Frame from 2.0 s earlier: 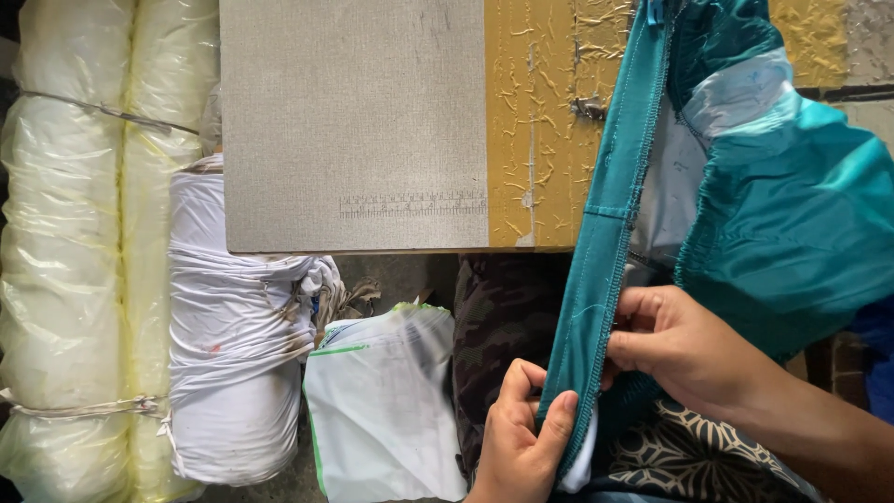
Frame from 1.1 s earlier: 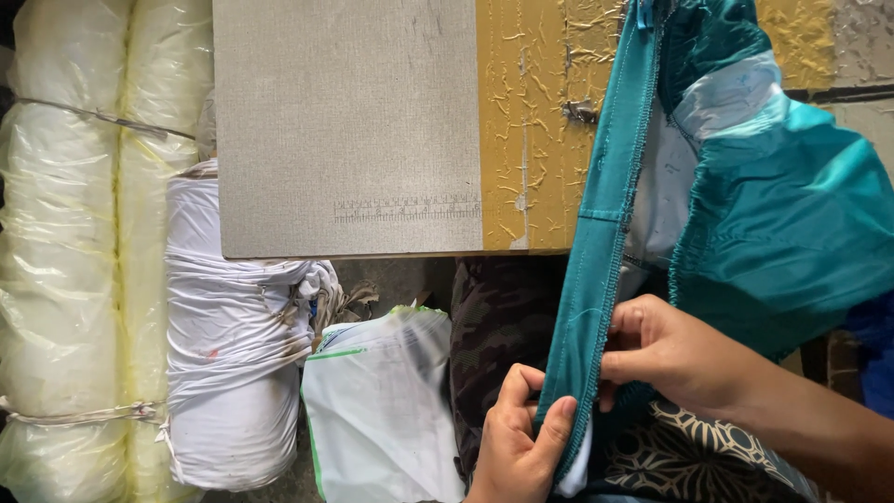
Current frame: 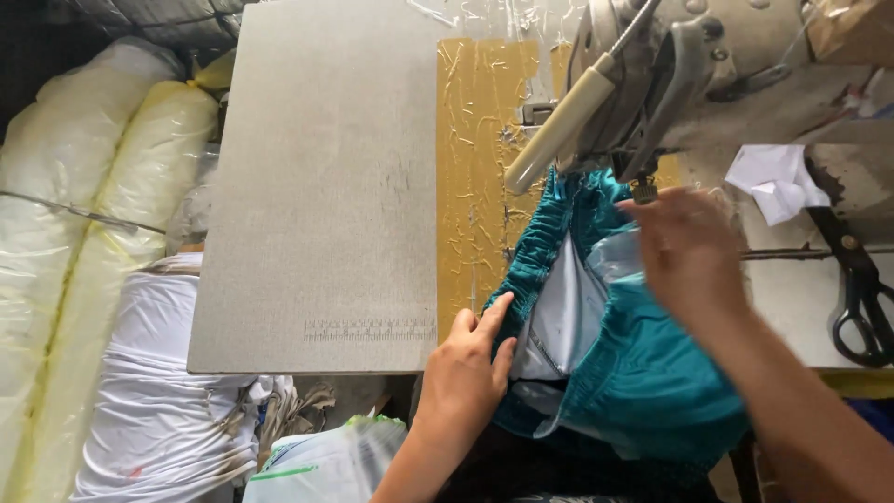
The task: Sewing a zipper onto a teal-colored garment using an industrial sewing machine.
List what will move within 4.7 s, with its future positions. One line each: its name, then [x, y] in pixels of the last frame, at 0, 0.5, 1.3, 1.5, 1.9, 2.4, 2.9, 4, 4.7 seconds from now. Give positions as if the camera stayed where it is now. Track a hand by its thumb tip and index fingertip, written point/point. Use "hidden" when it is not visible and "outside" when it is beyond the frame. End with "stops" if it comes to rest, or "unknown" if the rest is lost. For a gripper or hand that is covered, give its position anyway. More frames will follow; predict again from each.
teal and white garment: [615, 328] [621, 296] [647, 314] [654, 313] [658, 313] [657, 317] [653, 323] [637, 324] [641, 333]
left hand: [511, 342]/[507, 293] [553, 264]/[552, 218] [535, 389]/[524, 396] [530, 400]/[538, 392] [491, 365]/[506, 362] [537, 294]/[525, 279] [537, 375]/[526, 383] [532, 383]/[530, 389] [510, 367]/[534, 364]
right hand: [641, 221]/[624, 209] [595, 189]/[591, 170] [623, 309]/[619, 264] [597, 296]/[621, 282] [633, 304]/[630, 269] [562, 207]/[557, 197] [567, 231]/[550, 229] [567, 251]/[562, 251] [576, 248]/[574, 232]

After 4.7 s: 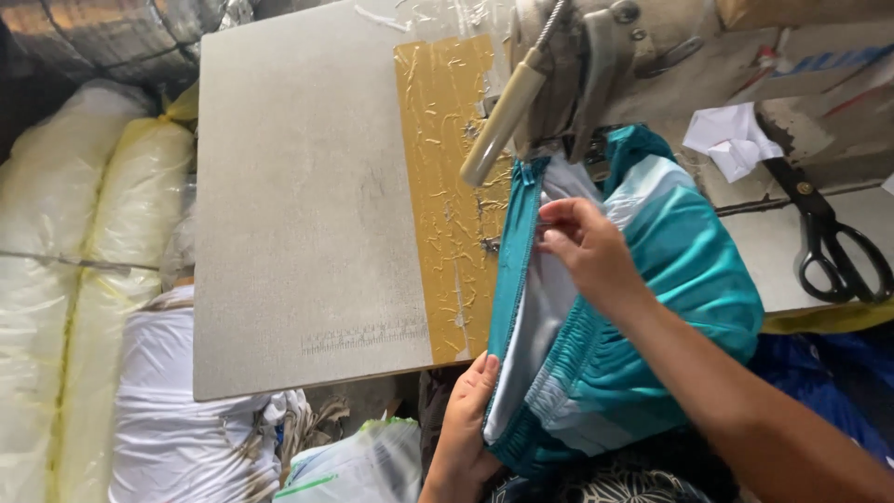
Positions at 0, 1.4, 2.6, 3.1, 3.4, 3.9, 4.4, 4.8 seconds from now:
teal and white garment: [615, 305] [605, 303] [644, 293] [625, 301] [638, 294] [638, 294] [611, 302] [617, 300]
left hand: [497, 355]/[521, 348] [477, 361]/[475, 351] [538, 238]/[512, 255] [505, 330]/[506, 334] [517, 329]/[522, 322] [514, 328]/[522, 319] [499, 337]/[496, 322] [505, 341]/[496, 315]
right hand: [545, 233]/[541, 218] [692, 195]/[710, 197] [584, 219]/[584, 219] [570, 232]/[567, 232] [566, 247]/[566, 245] [546, 263]/[545, 257] [548, 270]/[541, 264] [546, 280]/[541, 274]

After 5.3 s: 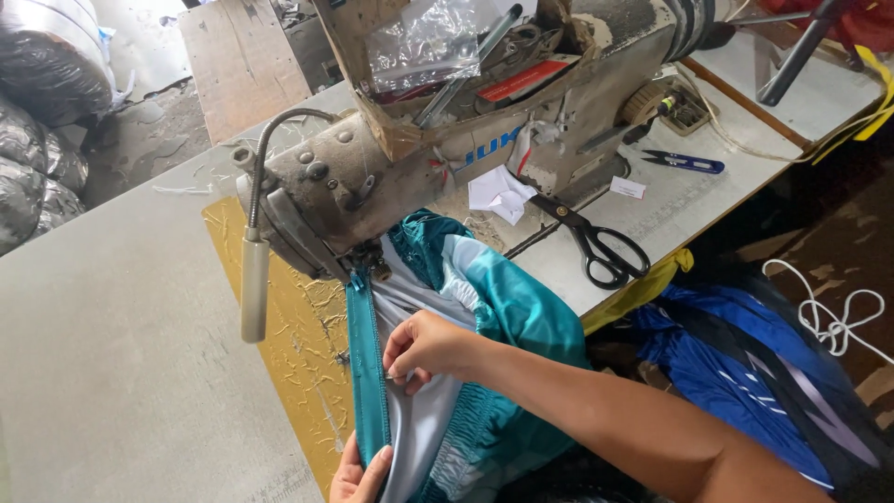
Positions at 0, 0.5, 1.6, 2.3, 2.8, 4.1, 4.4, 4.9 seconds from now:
left hand: [388, 446]/[376, 416] [387, 447]/[379, 417] [390, 452]/[391, 424] [394, 461]/[400, 444] [409, 466]/[403, 449] stops
right hand: [390, 377]/[388, 374] [391, 377]/[388, 378] [386, 384]/[387, 382] [392, 404]/[392, 398] [387, 399]/[390, 396] [398, 438]/[402, 435] [400, 439]/[403, 435] [395, 395]/[393, 388]

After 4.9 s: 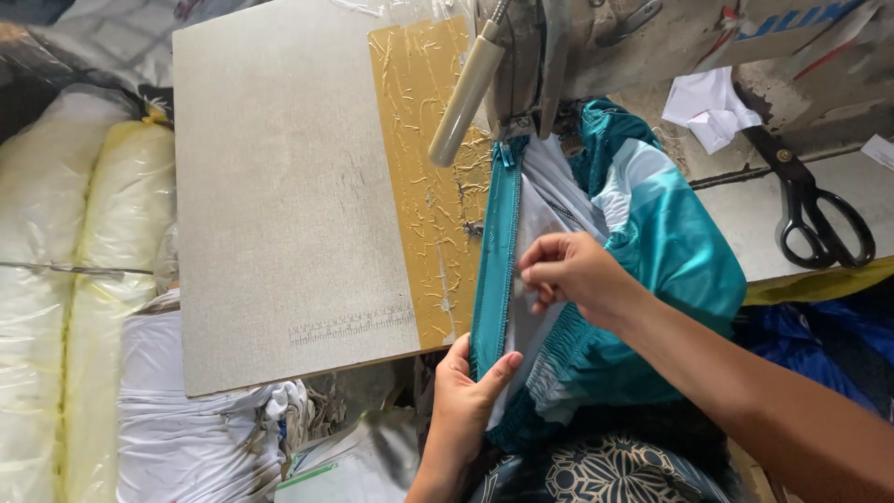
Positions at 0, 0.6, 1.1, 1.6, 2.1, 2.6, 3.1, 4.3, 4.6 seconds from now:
teal and white garment: [603, 268] [600, 272] [590, 281] [593, 282] [600, 272] stops
left hand: [519, 354]/[510, 336] [485, 340]/[504, 344] [473, 341]/[482, 342] [471, 337]/[479, 348] [483, 340]/[497, 343] [488, 342]/[498, 350] [487, 343]/[499, 348] [490, 346]/[495, 359] [490, 347]/[495, 360]
right hand: [521, 281]/[521, 274] [510, 248]/[517, 245] [521, 287]/[505, 277] [529, 223]/[530, 210] [529, 240]/[535, 230] [510, 249]/[512, 241] [503, 258]/[494, 252] [503, 275]/[490, 270] [498, 290]/[488, 289]

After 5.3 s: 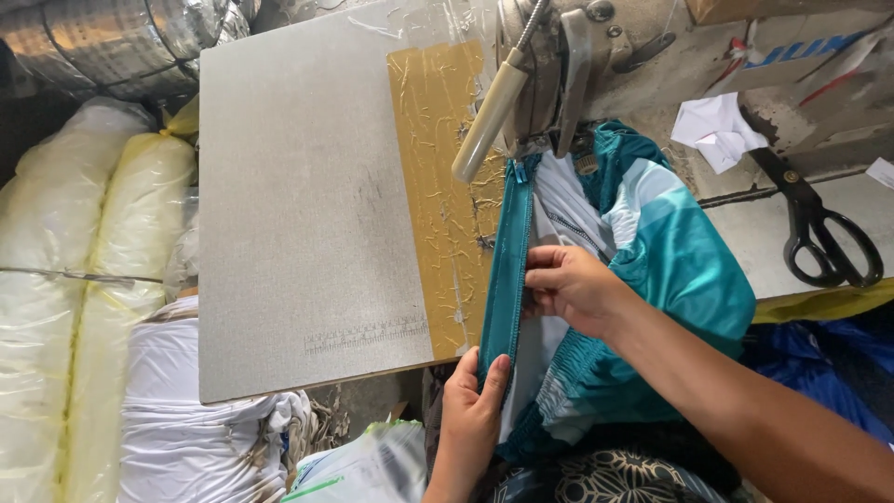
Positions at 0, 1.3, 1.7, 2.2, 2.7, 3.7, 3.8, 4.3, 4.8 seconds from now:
left hand: [504, 358]/[509, 370] [505, 359]/[512, 361] [507, 360]/[513, 364] [509, 359]/[514, 362] [509, 361]/[516, 361] [518, 378]/[516, 366] [518, 381]/[515, 377] [509, 397]/[487, 428] [508, 400]/[487, 430]
right hand: [517, 281]/[506, 275] [517, 303]/[506, 301] [515, 317]/[502, 316] [513, 323]/[504, 323] [509, 326]/[502, 327] [525, 325]/[523, 314] [528, 328]/[526, 314] [530, 311]/[528, 303] [525, 345]/[529, 339]

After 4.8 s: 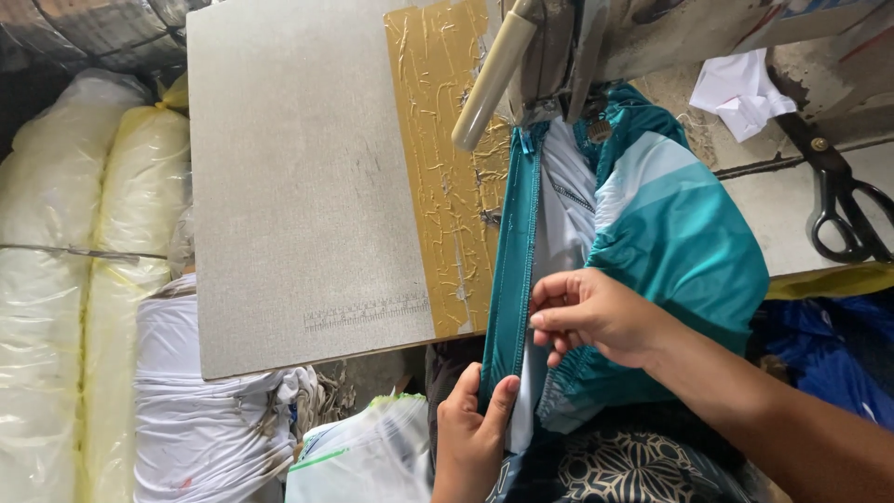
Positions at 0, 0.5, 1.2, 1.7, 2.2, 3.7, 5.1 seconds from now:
left hand: [512, 379]/[490, 409] [513, 380]/[492, 408] [519, 389]/[499, 411] [511, 398]/[498, 423] [524, 408]/[513, 416] [500, 404]/[504, 429] [495, 407]/[498, 436]
right hand: [530, 323]/[534, 317] [528, 320]/[533, 316] [527, 353]/[536, 352] [525, 367]/[533, 370] [529, 362]/[537, 362] [526, 312]/[514, 303] [521, 313]/[511, 302]

